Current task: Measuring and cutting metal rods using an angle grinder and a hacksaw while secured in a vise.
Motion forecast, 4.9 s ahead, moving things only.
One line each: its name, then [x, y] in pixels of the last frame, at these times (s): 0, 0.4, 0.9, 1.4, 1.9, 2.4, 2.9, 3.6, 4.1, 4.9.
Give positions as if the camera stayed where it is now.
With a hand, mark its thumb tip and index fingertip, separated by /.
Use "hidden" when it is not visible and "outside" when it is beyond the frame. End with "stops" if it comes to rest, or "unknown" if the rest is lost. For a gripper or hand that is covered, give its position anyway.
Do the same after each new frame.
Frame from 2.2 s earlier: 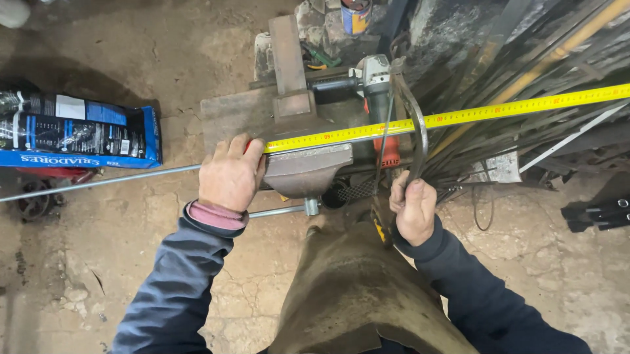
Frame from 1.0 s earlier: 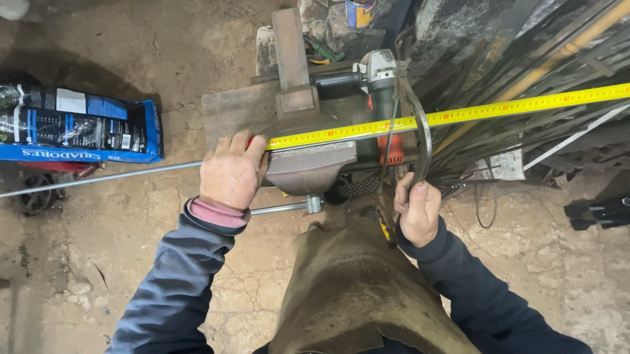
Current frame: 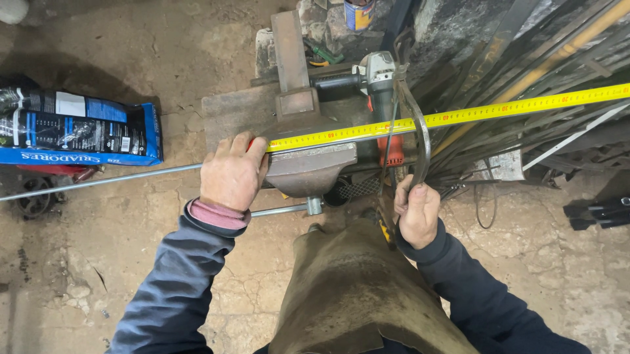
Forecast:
red tape measure with yellow blade: [254, 146] [260, 143] [269, 125] [211, 102] [240, 157] stops
hacksaw with yellow handle: [408, 154] [410, 154] [412, 156] [416, 154] [410, 157] [410, 150] [411, 164] [422, 163] [431, 163] [437, 134]
left hand: [264, 156]/[260, 146] [267, 147]/[263, 135] [276, 128]/[272, 110] [225, 107]/[206, 83] [244, 140]/[228, 109] [361, 265]/[347, 243] [422, 273]/[404, 256] [461, 294]/[441, 302] [468, 288]/[454, 288] [444, 275]/[424, 270]
right hand: [423, 188]/[402, 202] [422, 187]/[401, 202] [424, 191]/[405, 206] [428, 189]/[408, 204] [419, 194]/[402, 210] [426, 163]/[412, 189] [428, 108]/[416, 148] [403, 109]/[410, 113] [403, 113]/[409, 117] [452, 103]/[438, 122]

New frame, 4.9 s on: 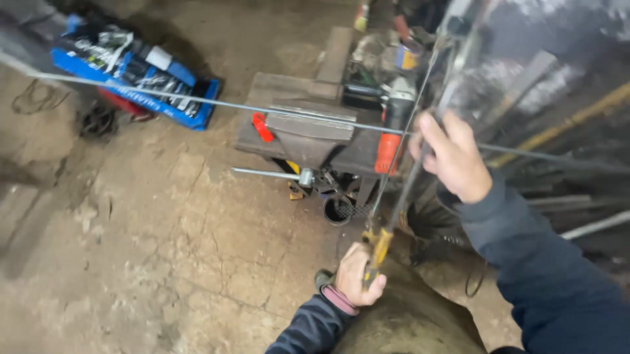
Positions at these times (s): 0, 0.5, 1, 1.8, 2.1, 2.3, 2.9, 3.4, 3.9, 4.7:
hacksaw with yellow handle: [418, 148] [434, 210] [449, 138] hidden hidden hidden hidden hidden hidden hidden
orange and black angle grinder: [395, 123] [395, 123] [395, 123] [393, 209] [371, 241] [365, 235] [382, 206] [384, 192] [384, 194] [388, 197]
left hand: [383, 278]/[369, 269] [345, 270]/[340, 259] [413, 180]/[395, 166] [388, 241]/[374, 216] [357, 272]/[352, 232] [357, 269]/[345, 228] [374, 252]/[369, 231] [384, 230]/[371, 208] [386, 231]/[369, 208] [404, 219]/[375, 198]
right hand: [433, 121]/[420, 136] [435, 218]/[441, 223] [438, 151]/[442, 158] [447, 200]/[456, 186] [373, 207]/[386, 175] [351, 212]/[362, 211] [359, 247]/[369, 237] [366, 235]/[384, 230] [367, 234]/[387, 228] [465, 178]/[482, 165]

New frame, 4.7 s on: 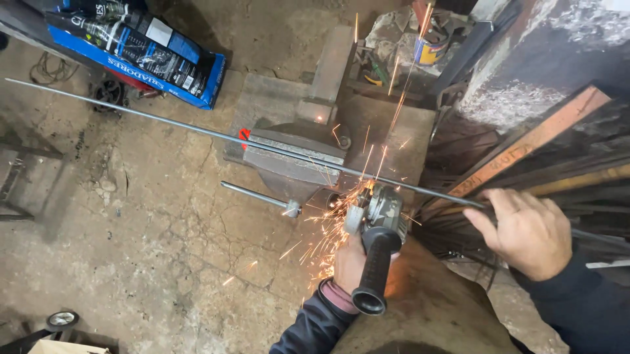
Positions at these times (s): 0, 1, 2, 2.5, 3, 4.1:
left hand: [396, 254]/[366, 225] [397, 251]/[376, 228] stops
right hand: [466, 212]/[488, 197] [473, 210]/[496, 213] [472, 209]/[499, 217] [473, 209]/[498, 214] stops

